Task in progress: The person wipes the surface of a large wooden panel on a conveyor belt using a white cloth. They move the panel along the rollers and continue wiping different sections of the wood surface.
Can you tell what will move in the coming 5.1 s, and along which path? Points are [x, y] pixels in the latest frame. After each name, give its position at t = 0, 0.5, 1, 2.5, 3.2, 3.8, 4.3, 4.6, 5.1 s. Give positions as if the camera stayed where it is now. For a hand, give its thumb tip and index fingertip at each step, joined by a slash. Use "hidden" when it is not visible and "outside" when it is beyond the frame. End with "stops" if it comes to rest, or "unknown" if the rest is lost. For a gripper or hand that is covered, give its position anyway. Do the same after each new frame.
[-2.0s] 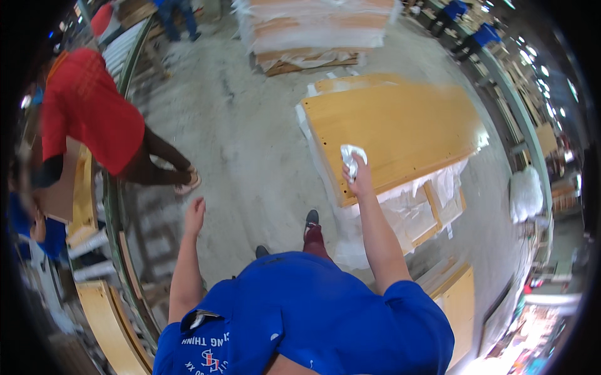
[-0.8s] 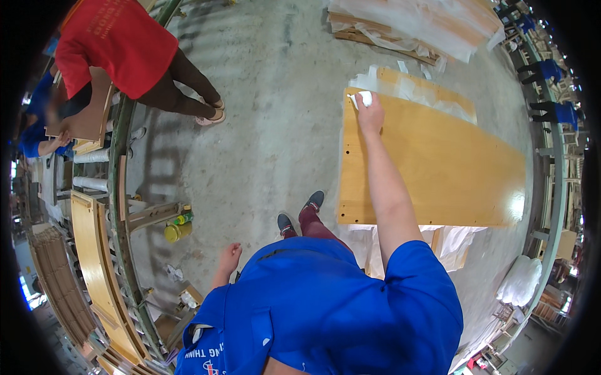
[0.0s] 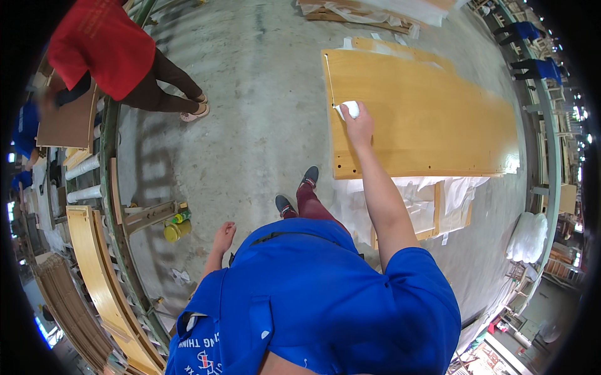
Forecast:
white plastic glue pouch: [348, 109] [348, 115] [353, 160] [377, 174] [433, 175] [449, 175] [474, 174] [473, 174] [487, 173]
left hand: [235, 224]/[235, 221] [229, 239]/[227, 237] [232, 229]/[231, 227] [249, 213]/[248, 210] [331, 170]/[334, 167] [405, 137]/[407, 136] [442, 144]/[445, 141] [452, 144]/[458, 140] [462, 140]/[467, 132]
right hand: [341, 104]/[351, 107] [340, 110]/[350, 114] [346, 156]/[356, 157] [372, 169]/[379, 169] [432, 170]/[436, 173] [447, 170]/[450, 172] [474, 169]/[476, 173] [472, 169]/[474, 172] [487, 168]/[488, 171]

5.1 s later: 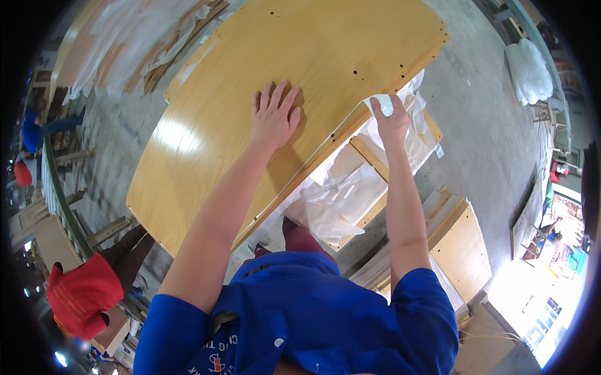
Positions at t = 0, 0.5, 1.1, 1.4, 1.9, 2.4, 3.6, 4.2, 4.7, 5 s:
white plastic glue pouch: [381, 104] [416, 73] [428, 95] [388, 184] [374, 189] [340, 201] [312, 180] [318, 179] [285, 131] [191, 74]
large curved wooden panel: [272, 98] [272, 98] [272, 98] [272, 98] [272, 98] [272, 98] [234, 103] [237, 150] [234, 134] [233, 148]
left hand: [296, 108]/[295, 88] [294, 112]/[293, 90] [294, 109]/[292, 88] [263, 133]/[262, 118] [196, 281]/[206, 279] [192, 264]/[218, 258] [171, 241]/[185, 236] [182, 293]/[195, 287] [152, 277]/[159, 268] [166, 279]/[165, 268]
right hand: [374, 99]/[384, 96] [410, 66]/[419, 69] [433, 89]/[426, 90] [398, 180]/[390, 171] [386, 181]/[374, 168] [352, 191]/[332, 177] [325, 171]/[302, 151] [331, 166]/[309, 152] [295, 109]/[271, 102] [191, 55]/[176, 61]

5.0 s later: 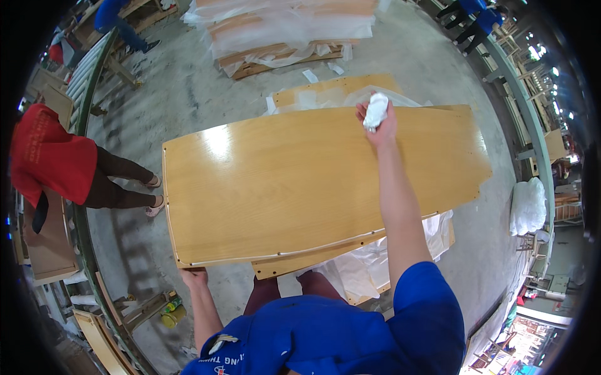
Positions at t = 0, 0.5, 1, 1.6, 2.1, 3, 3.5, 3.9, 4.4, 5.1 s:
white plastic glue pouch: [376, 111] [358, 107] [383, 134] [434, 243] [423, 187] [417, 199] [400, 246] [389, 264] [382, 275] [470, 267]
large curved wooden panel: [324, 181] [324, 200] [319, 201] [347, 201] stops
left hand: [176, 260]/[181, 249] [188, 285]/[191, 271] [144, 211]/[158, 200] [265, 164]/[260, 150] [360, 202]/[362, 185] [360, 202]/[362, 185] [361, 199]/[363, 183] [361, 198]/[363, 182] [360, 197]/[363, 181] [424, 240]/[433, 228]
right hand: [387, 100]/[372, 92] [359, 92]/[349, 101] [392, 119]/[379, 121] [445, 242]/[439, 232] [427, 181]/[426, 183] [417, 192]/[419, 197] [397, 241]/[402, 244] [385, 260]/[391, 263] [378, 272]/[384, 274] [477, 266]/[471, 265]

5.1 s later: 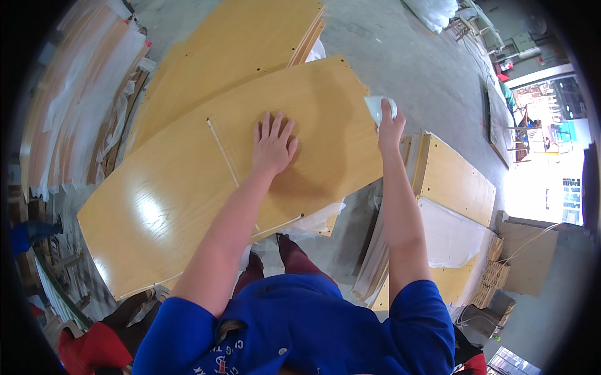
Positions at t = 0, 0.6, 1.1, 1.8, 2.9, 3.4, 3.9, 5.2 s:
white plastic glue pouch: [380, 108] [355, 58] [357, 61] [381, 104] [402, 151] [403, 160] [357, 192] [396, 176]
left hand: [294, 139]/[291, 120] [293, 145]/[288, 125] [292, 144]/[289, 125] [175, 193]/[165, 184] [172, 197]/[160, 189] stops
right hand: [385, 100]/[380, 105] [351, 53]/[358, 55] [352, 57]/[360, 59] [377, 100]/[385, 100] [397, 146]/[404, 148] [399, 156]/[406, 157] [357, 187]/[360, 183] [396, 170]/[399, 172]

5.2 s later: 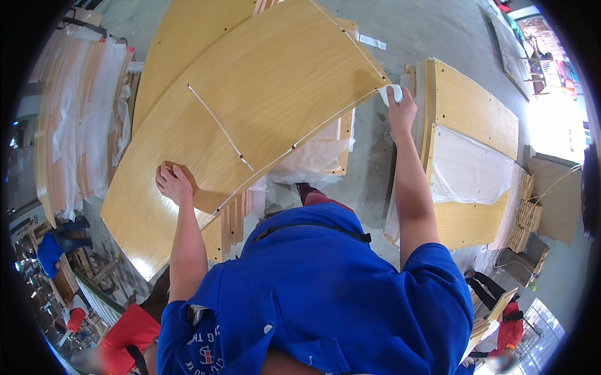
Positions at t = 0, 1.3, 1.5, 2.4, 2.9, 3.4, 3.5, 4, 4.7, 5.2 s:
white plastic glue pouch: [391, 94] [212, 268] [260, 333] [345, 359] [374, 349] [360, 355] [360, 353] [360, 353] [360, 356] hidden
left hand: [175, 165]/[162, 162] [270, 294]/[267, 290] [312, 326]/[309, 323] [343, 361]/[341, 359] [372, 350]/[378, 346] [354, 355]/[358, 353] [357, 353]/[360, 350] [359, 355]/[363, 351] [353, 355]/[359, 355] [344, 354]/[348, 356]
right hand: [388, 87]/[394, 90] [205, 263]/[204, 263] [251, 329]/[252, 334] [322, 366]/[324, 364] [283, 335]/[281, 331] [289, 331]/[286, 326] [290, 329]/[287, 324] [291, 329]/[288, 324] [292, 328]/[290, 325] [295, 329]/[293, 326]

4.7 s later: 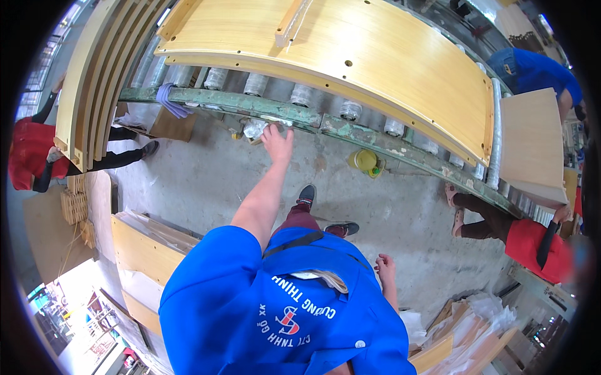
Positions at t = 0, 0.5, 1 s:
left hand: [290, 128]/[276, 121] [308, 135]/[301, 123] [298, 194]/[293, 192]
right hand: [377, 258]/[379, 253] [375, 257]/[375, 252] [372, 246]/[374, 241]

